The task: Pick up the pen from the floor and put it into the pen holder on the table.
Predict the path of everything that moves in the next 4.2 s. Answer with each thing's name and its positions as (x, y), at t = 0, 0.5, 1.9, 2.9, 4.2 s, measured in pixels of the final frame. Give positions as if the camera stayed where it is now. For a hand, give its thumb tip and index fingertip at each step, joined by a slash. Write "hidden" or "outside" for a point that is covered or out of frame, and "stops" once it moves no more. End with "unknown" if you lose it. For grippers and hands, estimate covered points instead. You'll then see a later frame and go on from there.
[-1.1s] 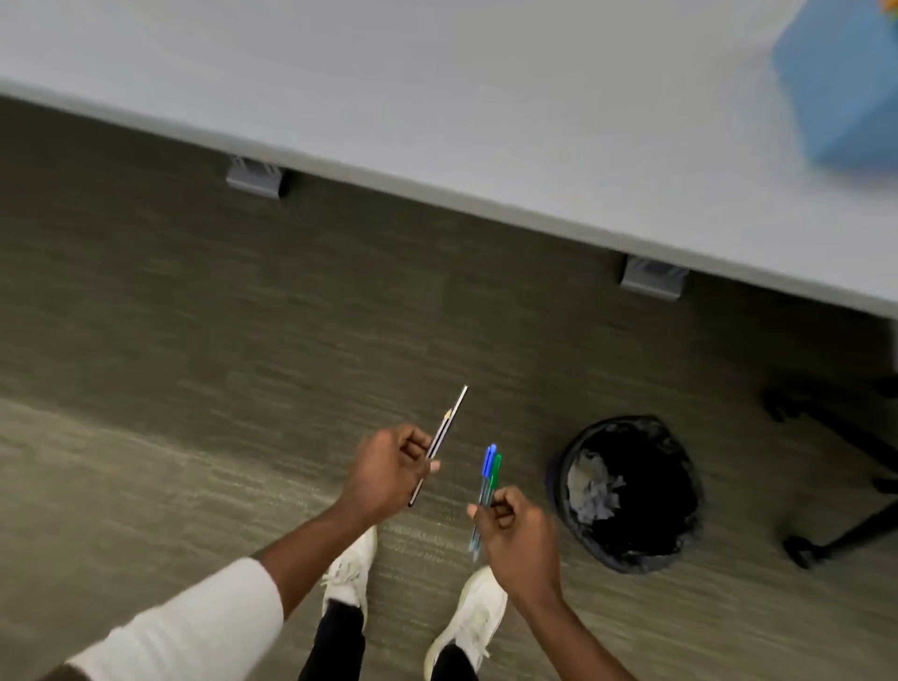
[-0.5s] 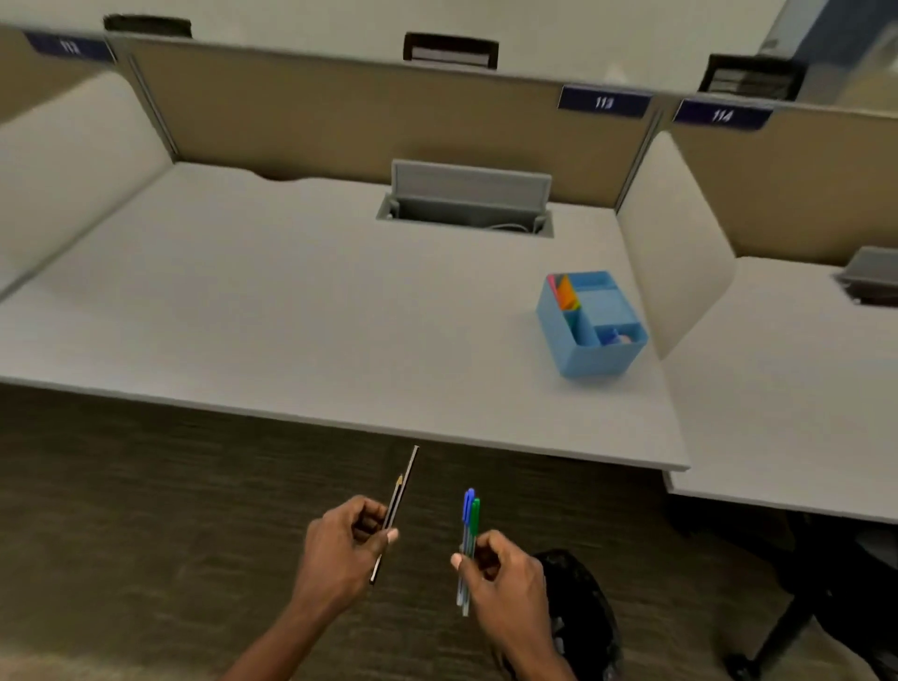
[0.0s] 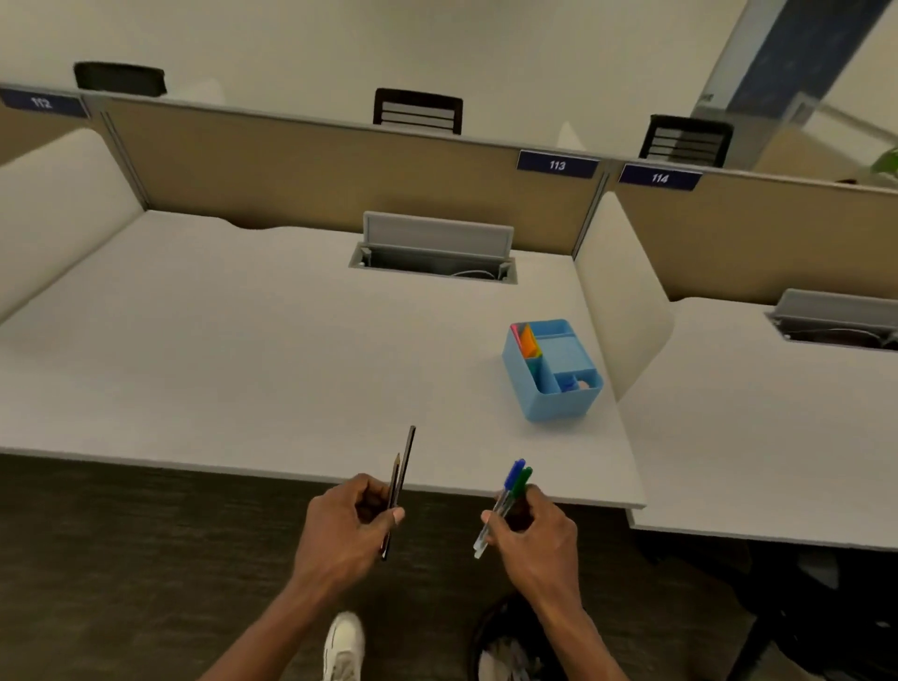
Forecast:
pair of dark pencils: (398, 490) (409, 355) (540, 291) (535, 319) (547, 331)
blue and green capped pens: (502, 506) (510, 391) (585, 385) (576, 378) (570, 382)
left hand: (403, 512)/(395, 502) (409, 372)/(403, 366) (543, 303)/(534, 300) (538, 321)/(526, 320) (539, 317)/(516, 319)
right hand: (483, 513)/(499, 502) (501, 383)/(509, 387) (572, 385)/(585, 384) (575, 389)/(585, 388) (570, 399)/(581, 386)

